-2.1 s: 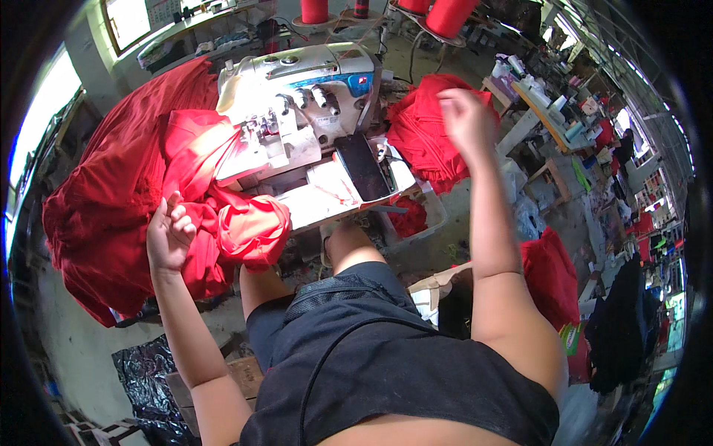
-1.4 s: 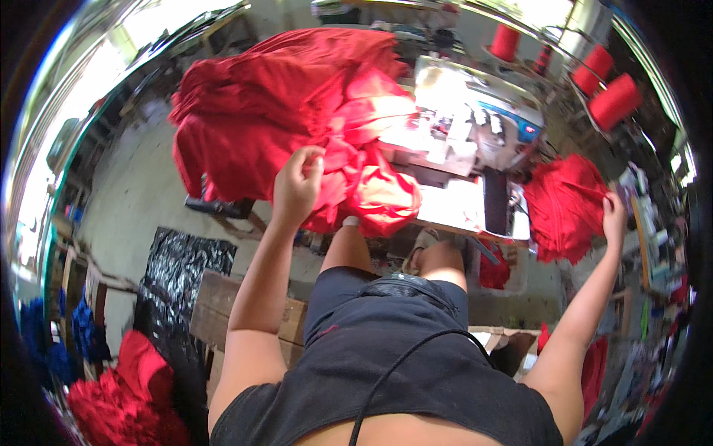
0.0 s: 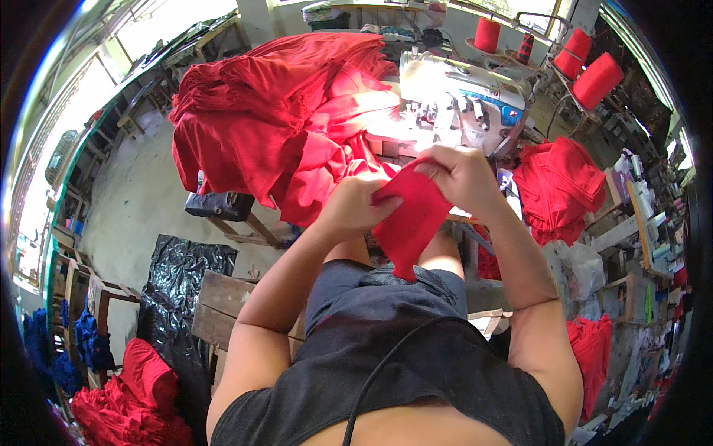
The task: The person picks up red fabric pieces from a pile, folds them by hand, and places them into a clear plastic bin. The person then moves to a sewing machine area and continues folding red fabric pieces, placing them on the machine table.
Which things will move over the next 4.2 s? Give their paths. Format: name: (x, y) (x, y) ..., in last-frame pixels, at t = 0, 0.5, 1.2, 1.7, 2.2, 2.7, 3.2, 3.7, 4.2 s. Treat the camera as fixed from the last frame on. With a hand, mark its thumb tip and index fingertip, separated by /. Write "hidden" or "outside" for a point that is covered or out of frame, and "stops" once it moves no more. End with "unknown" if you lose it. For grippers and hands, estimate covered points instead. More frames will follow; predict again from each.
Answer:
red shirt body: (340, 139) (340, 139) (340, 139) (337, 144) (336, 147) (336, 134) (335, 145) (335, 137) (338, 106)
red fabric sleeve piece: (412, 217) (339, 226) (374, 227) (377, 211) (378, 214) (361, 205) (369, 213) (365, 214) (370, 156)
left hand: (401, 200)/(396, 178) (353, 171)/(367, 173) (348, 192)/(345, 188) (361, 191)/(353, 187) (363, 190)/(355, 188) (333, 180)/(336, 181) (346, 196)/(332, 198) (336, 181)/(334, 183) (388, 106)/(389, 104)
right hand: (420, 169)/(423, 161) (365, 208)/(373, 184) (396, 202)/(398, 194) (379, 185)/(385, 163) (374, 190)/(379, 190) (367, 184)/(361, 178) (350, 184)/(346, 177) (351, 177)/(353, 171) (384, 129)/(384, 130)

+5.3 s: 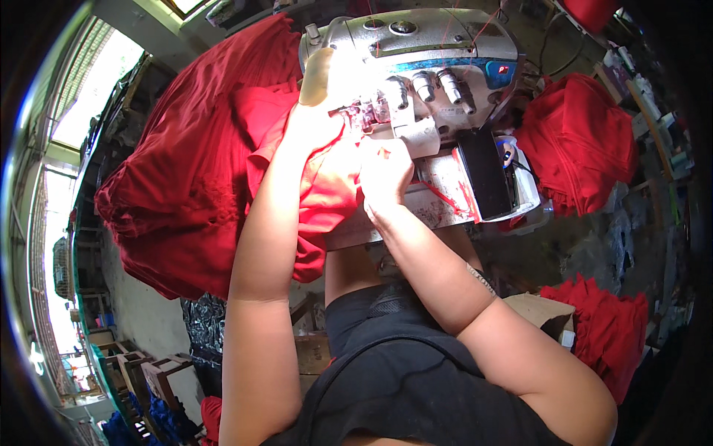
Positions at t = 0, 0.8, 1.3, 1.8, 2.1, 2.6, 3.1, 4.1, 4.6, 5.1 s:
red shirt body: (273, 139) (297, 229) (285, 225) (257, 215) (290, 233) (257, 170) (280, 225) (286, 228) (279, 242) (283, 242)
red fabric sleeve piece: (332, 184) (333, 188) (332, 187) (301, 165) (337, 207) (344, 133) (343, 225) (366, 222) (357, 231) (358, 231)
left hand: (337, 111)/(358, 89) (299, 159)/(305, 156) (285, 136)/(297, 138) (335, 188)/(280, 159) (289, 147)/(295, 136) (325, 220)/(328, 218) (368, 202)/(367, 193) (359, 222)/(357, 203) (341, 215)/(334, 195) (344, 202)/(333, 185)
right hand: (364, 141)/(370, 145) (375, 155)/(357, 139) (338, 145)/(318, 127) (292, 175)/(289, 152) (334, 193)/(338, 198) (384, 87)/(349, 100) (321, 160)/(322, 151) (392, 167)/(378, 147) (402, 222)/(400, 197) (404, 201)/(422, 197)

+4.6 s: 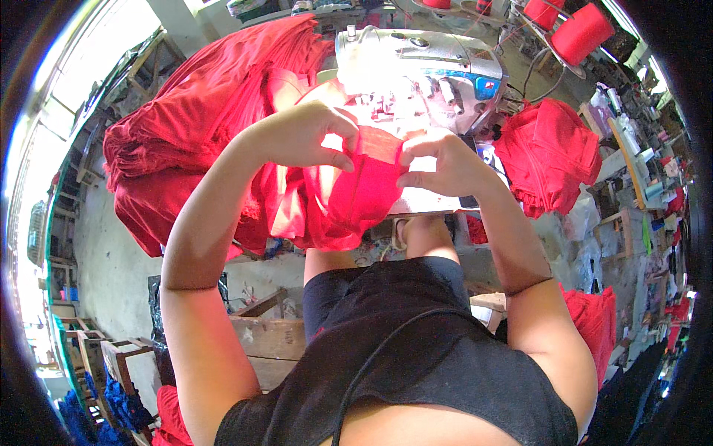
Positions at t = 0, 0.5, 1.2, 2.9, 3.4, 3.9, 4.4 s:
red shirt body: (292, 187) (294, 190) (312, 109) (299, 128) (293, 125) (297, 107) (293, 113)
red fabric sleeve piece: (362, 187) (361, 189) (355, 207) (344, 148) (333, 139) (344, 120) (351, 158)
left hand: (352, 169)/(348, 154) (355, 160)/(348, 146) (378, 183)/(365, 172) (353, 218)/(338, 211) (356, 214)/(343, 207) (353, 182)/(334, 176) (349, 143)/(354, 138)
right hand: (400, 185)/(399, 167) (402, 171)/(417, 170) (387, 170)/(388, 153) (369, 161)/(367, 157) (354, 161)/(355, 141) (373, 132)/(373, 117) (370, 151)/(363, 139)

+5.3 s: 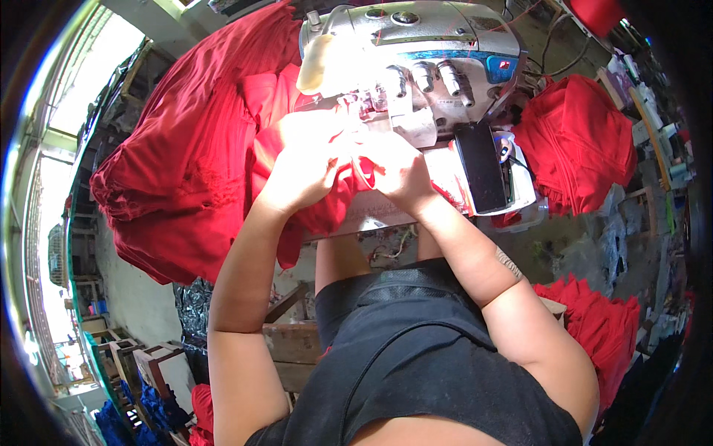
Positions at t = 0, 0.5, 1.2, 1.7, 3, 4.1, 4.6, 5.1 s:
red shirt body: (276, 139) (275, 132) (262, 197) (269, 184) (284, 148) (286, 159) (291, 152) (290, 151)
red fabric sleeve piece: (340, 178) (329, 153) (310, 157) (315, 138) (329, 148) (322, 139) (333, 166) (331, 176)
left hand: (337, 165)/(335, 161) (333, 244)/(314, 229) (307, 162)/(266, 157) (311, 128)/(271, 129) (362, 212)/(350, 196) (349, 167)/(345, 157) (363, 231)/(353, 212) (288, 202)/(290, 192)
right hand: (368, 161)/(355, 145) (382, 132)/(371, 113) (297, 176)/(287, 158) (368, 124)/(360, 101) (378, 179)/(361, 161) (328, 221)/(325, 204) (376, 190)/(375, 177) (384, 171)/(382, 164)

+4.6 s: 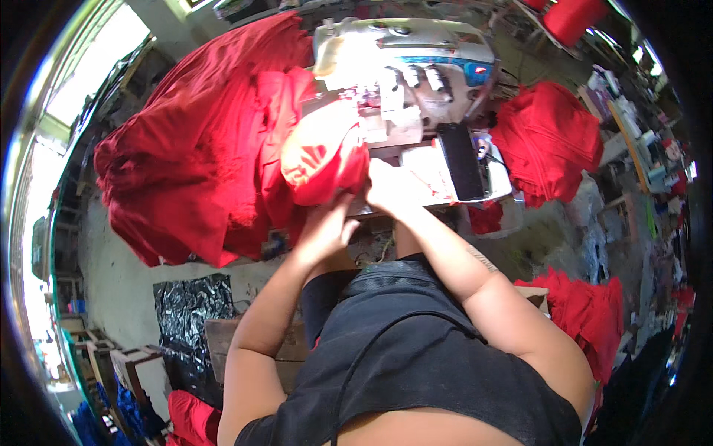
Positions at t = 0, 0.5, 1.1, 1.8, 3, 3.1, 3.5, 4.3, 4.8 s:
red shirt body: (295, 139) (298, 135) (292, 137) (295, 126) (301, 136) (298, 140) (296, 131) (283, 133) (286, 123)
red fabric sleeve piece: (332, 156) (332, 160) (330, 152) (326, 188) (340, 142) (340, 137) hidden hidden hidden
left hand: (356, 215)/(348, 198) (295, 173)/(298, 165) (332, 229)/(328, 224) (320, 197)/(309, 191) (364, 206)/(366, 189) (363, 189)/(364, 169) (359, 131)/(354, 124) (331, 145)/(328, 122) (344, 142)/(357, 129)
right hand: (368, 182)/(368, 171) (377, 164)/(376, 158) (300, 194)/(305, 188) (343, 175)/(337, 169) (370, 185)/(360, 168) (362, 172)/(360, 153) (323, 186)/(325, 162) (358, 119)/(349, 114) (370, 160)/(358, 148)

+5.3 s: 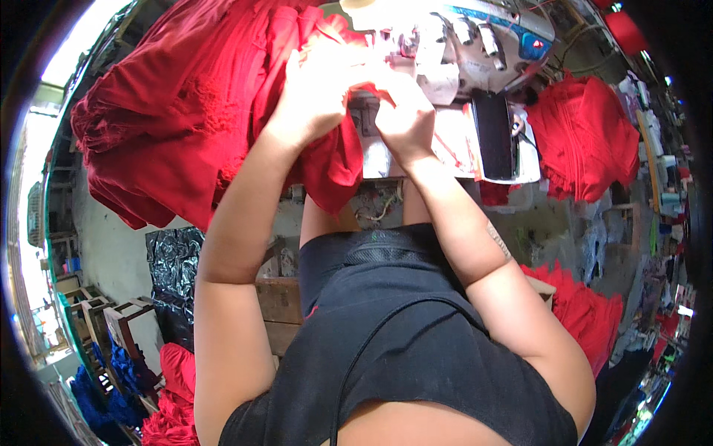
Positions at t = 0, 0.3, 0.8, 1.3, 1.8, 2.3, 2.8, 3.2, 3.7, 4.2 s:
red shirt body: (278, 84) (307, 116) (300, 119) (332, 158) (243, 133) (250, 111) (264, 119) (277, 111) (282, 119) (308, 113)
left hand: (340, 84)/(374, 67) (342, 53)/(358, 47) (428, 101)/(416, 93) (277, 118)/(270, 121) (144, 33)/(108, 34) (246, 188)/(228, 179) (273, 171)/(273, 184) (290, 161)/(296, 165) (263, 150)/(252, 148) (277, 117)/(288, 96)
right hand: (385, 93)/(380, 80) (336, 111)/(336, 100) (318, 209)/(304, 185) (421, 109)/(420, 94) (389, 110)/(397, 89) (287, 175)/(289, 166) (292, 181)/(296, 169) (300, 169)/(310, 162) (338, 151)/(333, 136) (320, 111)/(312, 97)

